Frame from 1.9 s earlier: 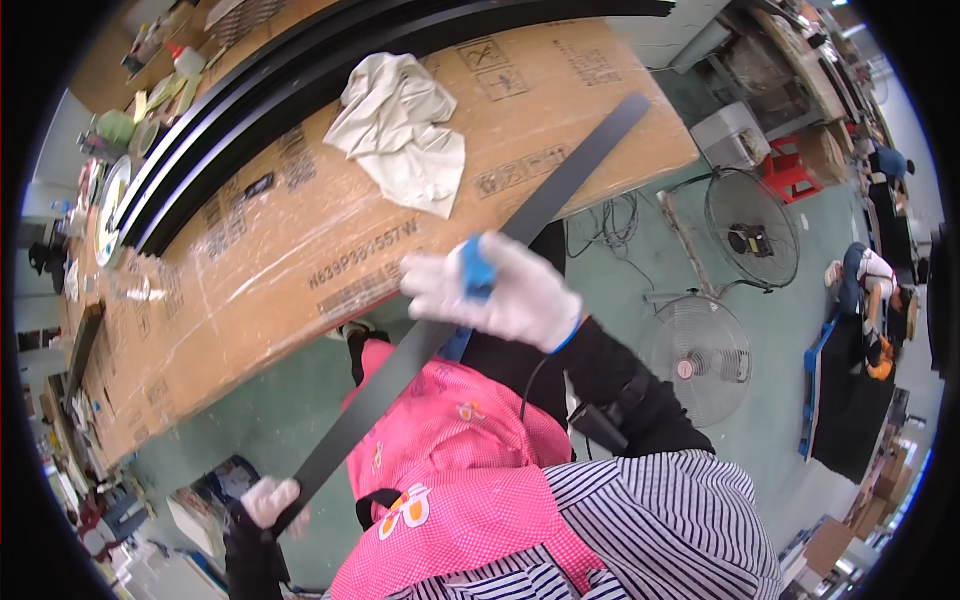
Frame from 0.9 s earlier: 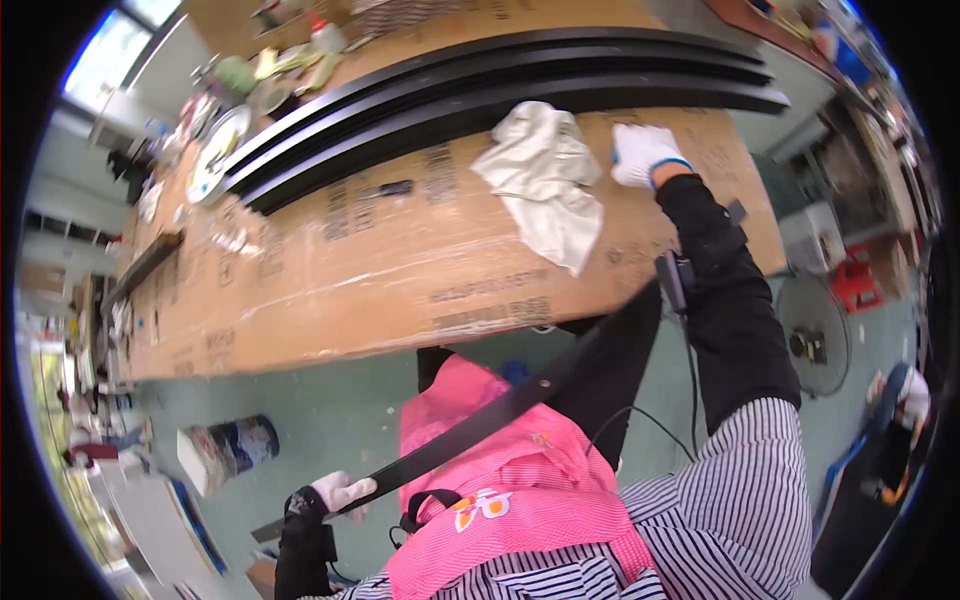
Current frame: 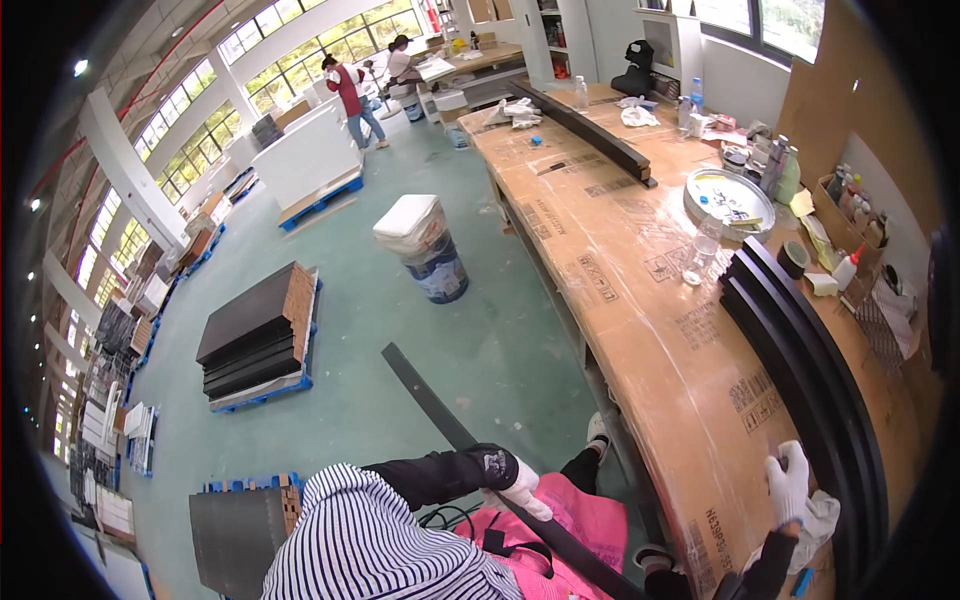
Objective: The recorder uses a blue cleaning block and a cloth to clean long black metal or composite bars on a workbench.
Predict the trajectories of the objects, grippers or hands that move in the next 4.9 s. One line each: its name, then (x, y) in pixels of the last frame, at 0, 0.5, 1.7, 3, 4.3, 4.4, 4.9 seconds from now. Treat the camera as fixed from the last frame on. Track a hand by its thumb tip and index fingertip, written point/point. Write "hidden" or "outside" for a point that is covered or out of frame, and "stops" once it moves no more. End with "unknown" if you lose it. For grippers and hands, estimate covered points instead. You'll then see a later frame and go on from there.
long black bar: (558, 540) (560, 548) (602, 545) (598, 541) (594, 552) stops
small black-handled scraper blade: (783, 462) hidden outside outside outside stops
left hand: (550, 517)/(502, 504) (529, 508)/(480, 493) (491, 439)/(445, 434) (489, 432)/(452, 430) (493, 446)/(455, 443) stops

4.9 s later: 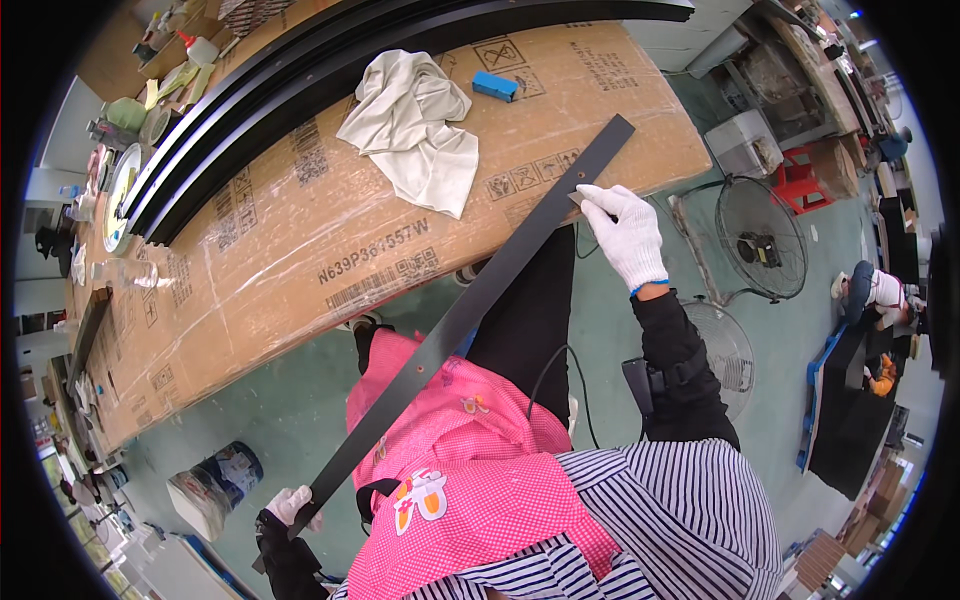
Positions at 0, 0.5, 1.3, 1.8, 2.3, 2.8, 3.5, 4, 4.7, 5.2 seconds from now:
small black-handled scraper blade: (576, 198) (575, 201) (576, 201) (576, 198) (579, 161) (579, 175) (501, 283) (580, 179) hidden hidden
right hand: (588, 206)/(584, 191) (588, 207)/(584, 192) (588, 207)/(584, 193) (588, 207)/(585, 192) (588, 177)/(585, 166) (583, 191)/(583, 177) (529, 269)/(523, 258) (585, 194)/(580, 179) (645, 129)/(642, 119) (631, 120)/(631, 116)

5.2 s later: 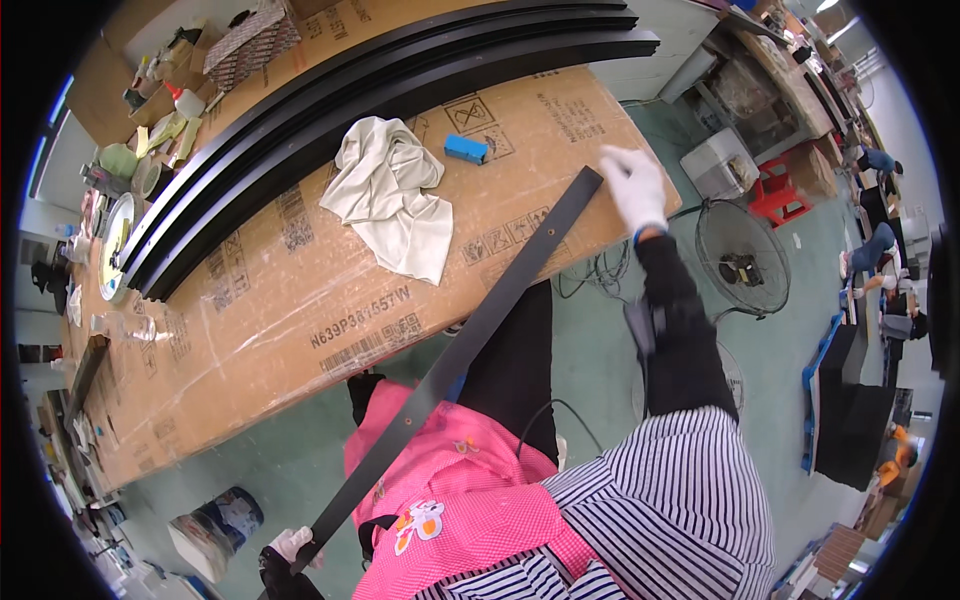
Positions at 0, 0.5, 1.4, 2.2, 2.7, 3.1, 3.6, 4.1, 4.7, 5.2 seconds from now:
long black bar: (425, 399) (428, 400) (427, 399) (440, 375) (460, 343) (467, 333) (499, 281) (506, 282) (470, 342) (482, 313)
small black-handled scraper blade: hidden hidden hidden hidden hidden hidden (539, 220) (555, 210) (532, 232) (526, 242)
left hand: (305, 528)/(319, 550) (308, 529)/(320, 553) (308, 522)/(320, 547) (325, 489)/(336, 523) (327, 490)/(336, 524) (329, 481)/(338, 519) (378, 405)/(384, 456) (429, 351)/(435, 409) (339, 514)/(342, 520) (335, 491)/(343, 505)
right hand: (599, 168)/(599, 162) (592, 160)/(592, 153) (505, 289)/(506, 286) (462, 365)/(456, 358) (522, 258)/(520, 245) (468, 357)/(472, 358) (544, 228)/(543, 216) (547, 223)/(547, 214) (533, 244)/(537, 237) (527, 254)/(526, 242)

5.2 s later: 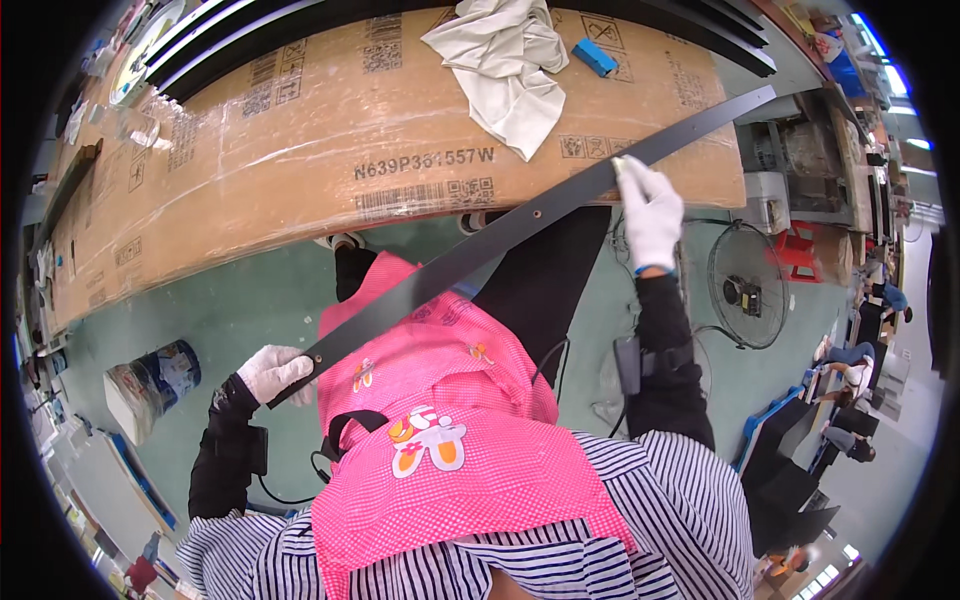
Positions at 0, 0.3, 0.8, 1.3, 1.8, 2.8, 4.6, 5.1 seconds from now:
long black bar: (537, 214) (567, 190) (604, 162) (589, 174) (603, 167) (595, 191) (473, 239) (448, 258)
small black-handled scraper blade: (618, 163) hidden hidden hidden hidden hidden (600, 227) (697, 180)
left hand: (309, 361)/(310, 381) (337, 336)/(334, 359) (418, 267)/(411, 297) (353, 318)/(356, 337) (355, 286)/(369, 302) (412, 344)/(431, 335) (310, 350)/(300, 326) (251, 389)/(238, 376)
right hand: (615, 175)/(617, 164) (509, 251)/(508, 243) (474, 271)/(473, 268) (455, 271)/(456, 266) (410, 289)/(401, 280) (522, 297)/(504, 298) (609, 180)/(597, 176) (716, 148)/(712, 146)

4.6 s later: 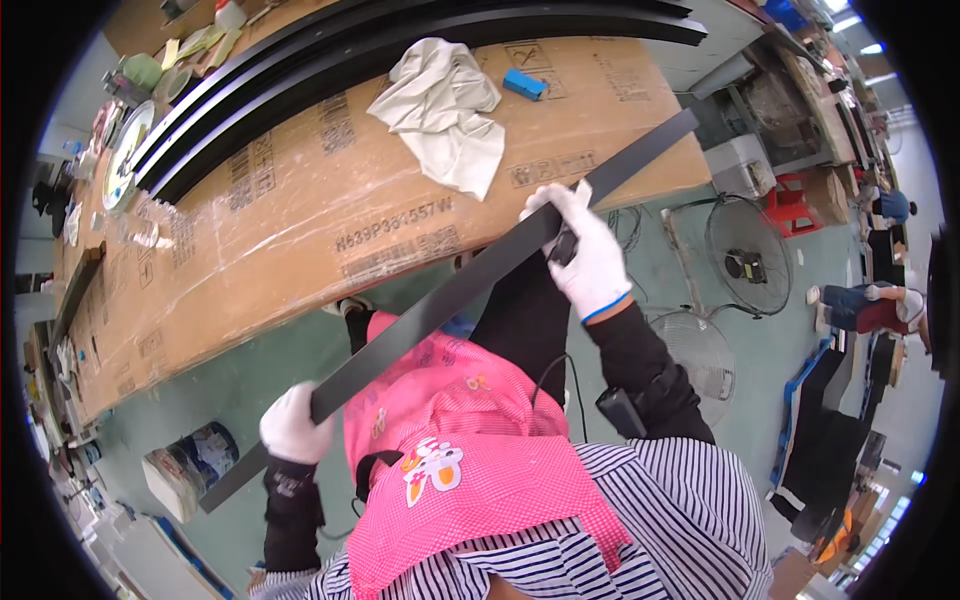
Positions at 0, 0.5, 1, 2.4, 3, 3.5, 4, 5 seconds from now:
long black bar: (473, 280) (460, 300) (478, 160) outside outside (351, 17) stops
small black-handled scraper blade: (564, 244) (656, 172) (623, 128) (618, 136) (614, 136) (573, 123) (528, 111) (334, 183)
left hand: (330, 406)/(317, 387) (284, 450)/(270, 440) (347, 279)/(322, 245) (343, 49)/(331, 23) (335, 37)/(316, 30) (407, 196)/(383, 169) (268, 270)/(251, 267) (175, 198)/(156, 222)
right hand: (561, 198)/(551, 198) (665, 135)/(661, 133) (627, 90)/(612, 78) (605, 132)/(606, 130) (601, 132)/(602, 129) (618, 125)/(617, 124) (507, 108)/(521, 80) (345, 208)/(342, 179)

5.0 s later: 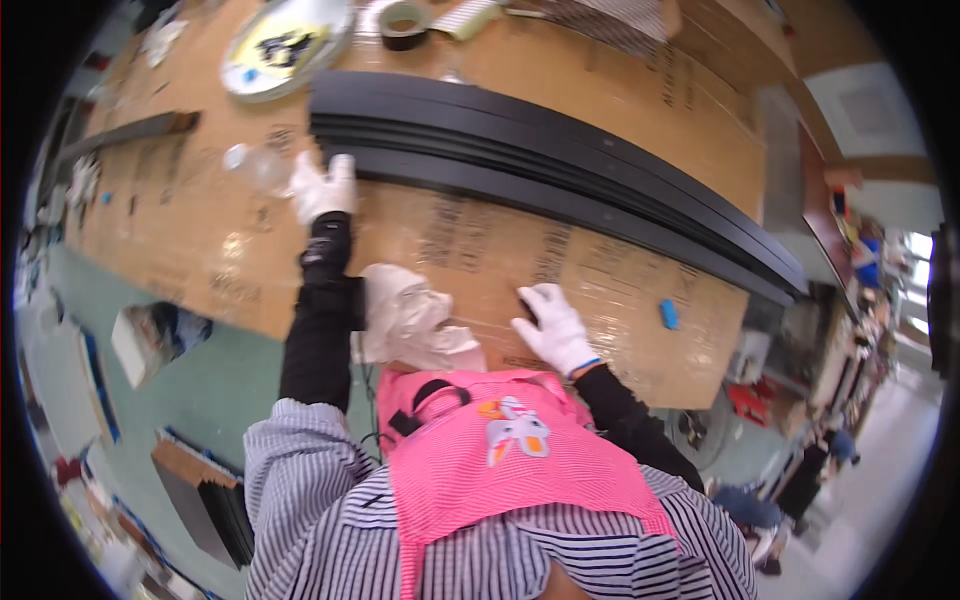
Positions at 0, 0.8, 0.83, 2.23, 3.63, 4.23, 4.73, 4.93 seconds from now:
long black bar: (570, 206) (573, 223) (576, 221) (529, 247) (583, 251) (606, 183) (617, 165) (606, 148)
left hand: (343, 156)/(300, 154) (334, 184)/(338, 185) (334, 184)/(337, 185) (361, 226)/(354, 190) (301, 199)/(306, 179) (279, 117)/(289, 116) (309, 122)/(296, 102) (343, 114)/(327, 105)
right hand: (519, 324)/(526, 293) (676, 251)/(655, 261) (676, 251)/(655, 260) (690, 284)/(682, 258) (670, 272)/(662, 258) (693, 212)/(670, 209) (685, 192)/(653, 207) (675, 194)/(696, 186)

